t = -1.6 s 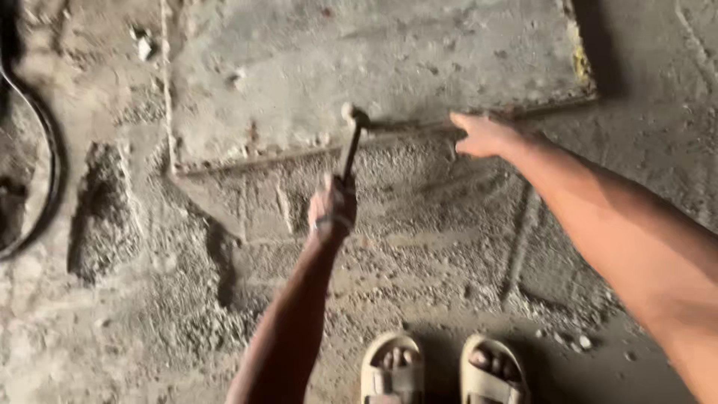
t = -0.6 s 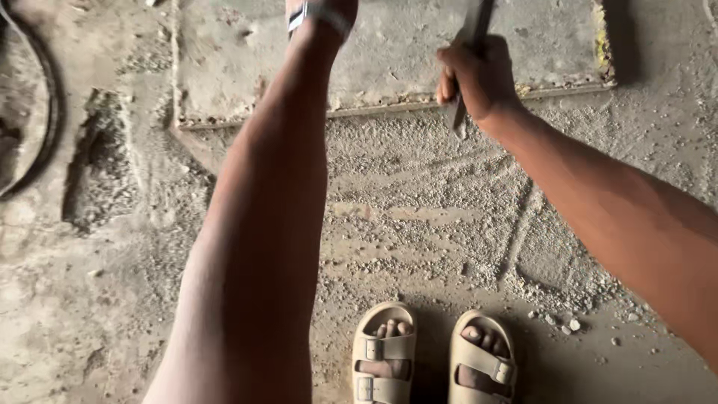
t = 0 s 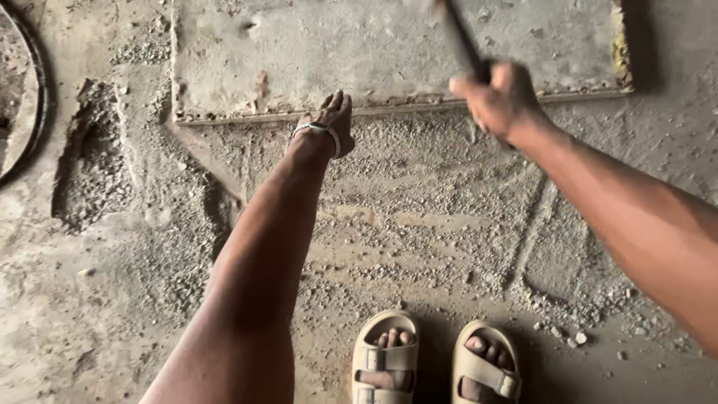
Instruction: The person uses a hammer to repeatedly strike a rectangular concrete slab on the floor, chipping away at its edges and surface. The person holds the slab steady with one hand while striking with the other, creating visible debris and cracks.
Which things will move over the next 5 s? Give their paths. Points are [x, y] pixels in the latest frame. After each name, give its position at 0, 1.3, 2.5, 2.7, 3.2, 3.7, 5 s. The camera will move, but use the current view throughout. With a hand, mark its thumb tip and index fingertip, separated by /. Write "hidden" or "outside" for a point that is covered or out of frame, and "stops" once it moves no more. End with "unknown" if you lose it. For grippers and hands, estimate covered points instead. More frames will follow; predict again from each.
metal hammer: [469, 50] [511, 50] [507, 138] [563, 36] [529, 134] [543, 103] outside
left hand: [341, 138]/[347, 95] [368, 127]/[367, 95] [379, 136]/[372, 104] [383, 135]/[375, 103] [385, 139]/[377, 103] [413, 137]/[415, 90] [419, 128]/[411, 107]
right hand: [454, 87]/[467, 95] [498, 92]/[512, 103] [523, 158]/[535, 156] [538, 70]/[551, 70] [539, 164]/[552, 166] [535, 125]/[550, 120] [658, 18]/[634, 51]

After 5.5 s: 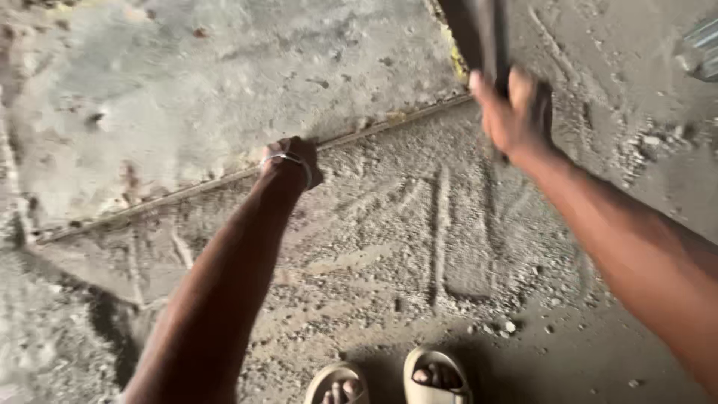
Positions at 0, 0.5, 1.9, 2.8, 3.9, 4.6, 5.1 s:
metal hammer: [494, 45] [465, 139] [475, 132] [491, 151] [418, 154] [429, 112] [294, 95]
left hand: [313, 173]/[304, 162] [318, 174]/[314, 143] [318, 179]/[309, 148] [322, 189]/[305, 156] [311, 209]/[302, 203] [223, 195]/[223, 194] [279, 182]/[261, 137]
right hand: [474, 83]/[484, 104] [466, 158]/[483, 168] [471, 152]/[486, 159] [487, 173]/[502, 188] [413, 186]/[429, 188] [429, 130]/[442, 125] [296, 146]/[295, 125]

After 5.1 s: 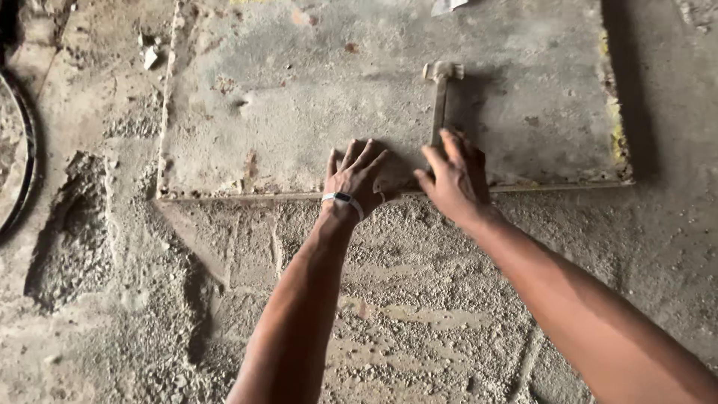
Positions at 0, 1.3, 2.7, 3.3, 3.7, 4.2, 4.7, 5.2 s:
metal hammer: [440, 114] [448, 120] [448, 120] [448, 120] [508, 238] [522, 226] [714, 5] [569, 35]
rectangular gray slab: [388, 83] [402, 90] [438, 138] [432, 243] [428, 216] stops
left hand: [392, 198]/[390, 148] [354, 162]/[363, 187] [364, 225]/[373, 228] [377, 364]/[382, 354] [405, 310]/[384, 275] [430, 304]/[406, 221] [429, 287]/[417, 209] [440, 274]/[421, 198]
right hand: [424, 167]/[430, 146] [436, 170]/[428, 179] [502, 241]/[464, 253] [533, 365]/[491, 370] [514, 324]/[543, 308] [540, 285]/[549, 282] outside/[717, 21] [580, 39]/[583, 75]

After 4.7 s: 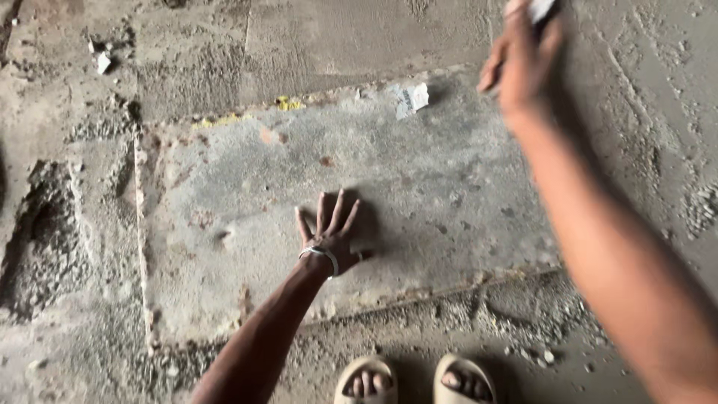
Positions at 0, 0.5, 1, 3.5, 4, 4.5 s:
metal hammer: [538, 13] [453, 41] [433, 106] [386, 131] [349, 134] [349, 52]
left hand: [376, 257]/[357, 198] [381, 244]/[359, 189] [382, 243]/[361, 190] [320, 214]/[261, 207] [321, 233]/[266, 210] [323, 236]/[273, 211]
right hand: [510, 19]/[504, 47] [435, 61]/[446, 83] [418, 121]/[436, 124] [367, 143]/[388, 153] [318, 142]/[327, 139] [289, 95]/[301, 102]

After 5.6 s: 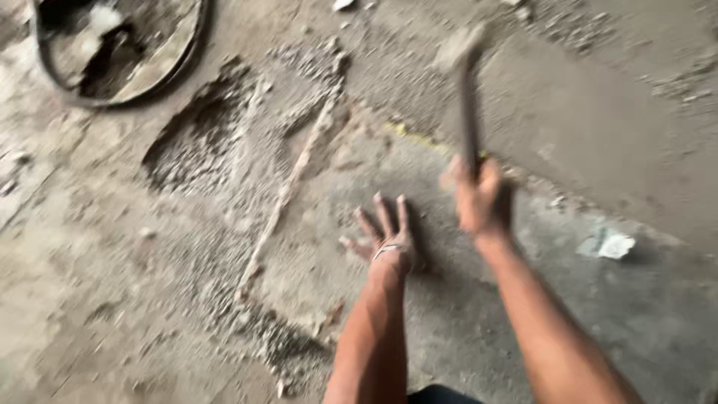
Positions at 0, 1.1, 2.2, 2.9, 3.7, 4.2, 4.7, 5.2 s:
metal hammer: [470, 118] [415, 133] outside outside [366, 78] outside [349, 114] [375, 148]
left hand: [428, 264]/[399, 193] [428, 269]/[403, 203] [415, 268]/[402, 207] [421, 270]/[402, 207] [411, 265]/[399, 205] [409, 267]/[392, 210] [413, 260]/[396, 205] [416, 265]/[399, 207]
right hand: [459, 159]/[465, 175] [408, 158]/[426, 163] [387, 52]/[392, 66] [369, 30]/[374, 35] [361, 121]/[376, 120] [375, 32]/[387, 48] [359, 139]/[377, 142] [375, 170]/[393, 165]

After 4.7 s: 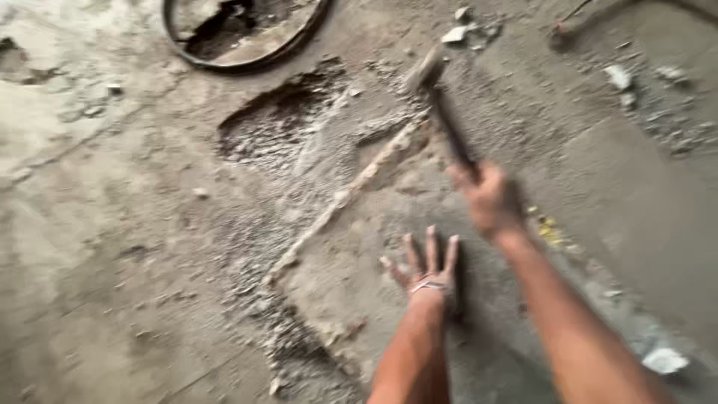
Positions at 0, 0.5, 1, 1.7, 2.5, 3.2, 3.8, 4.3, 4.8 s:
metal hammer: [452, 132] [458, 172] [461, 123] [416, 176] [385, 186] [350, 189] [340, 170] [360, 183] [379, 201]
left hand: [457, 295]/[457, 234] [458, 301]/[459, 237] [444, 285]/[456, 231] [452, 272]/[460, 236] [457, 258]/[449, 227] [455, 267]/[456, 246] [461, 263]/[460, 241] [456, 262]/[453, 239] [464, 261]/[460, 238]
right hand: [455, 160]/[467, 168] [452, 193]/[469, 195] [444, 171]/[455, 180] [425, 191]/[443, 191] [400, 210]/[422, 200] [367, 213]/[395, 200] [372, 201]/[399, 197] [368, 215]/[392, 208] [391, 220]/[413, 214]

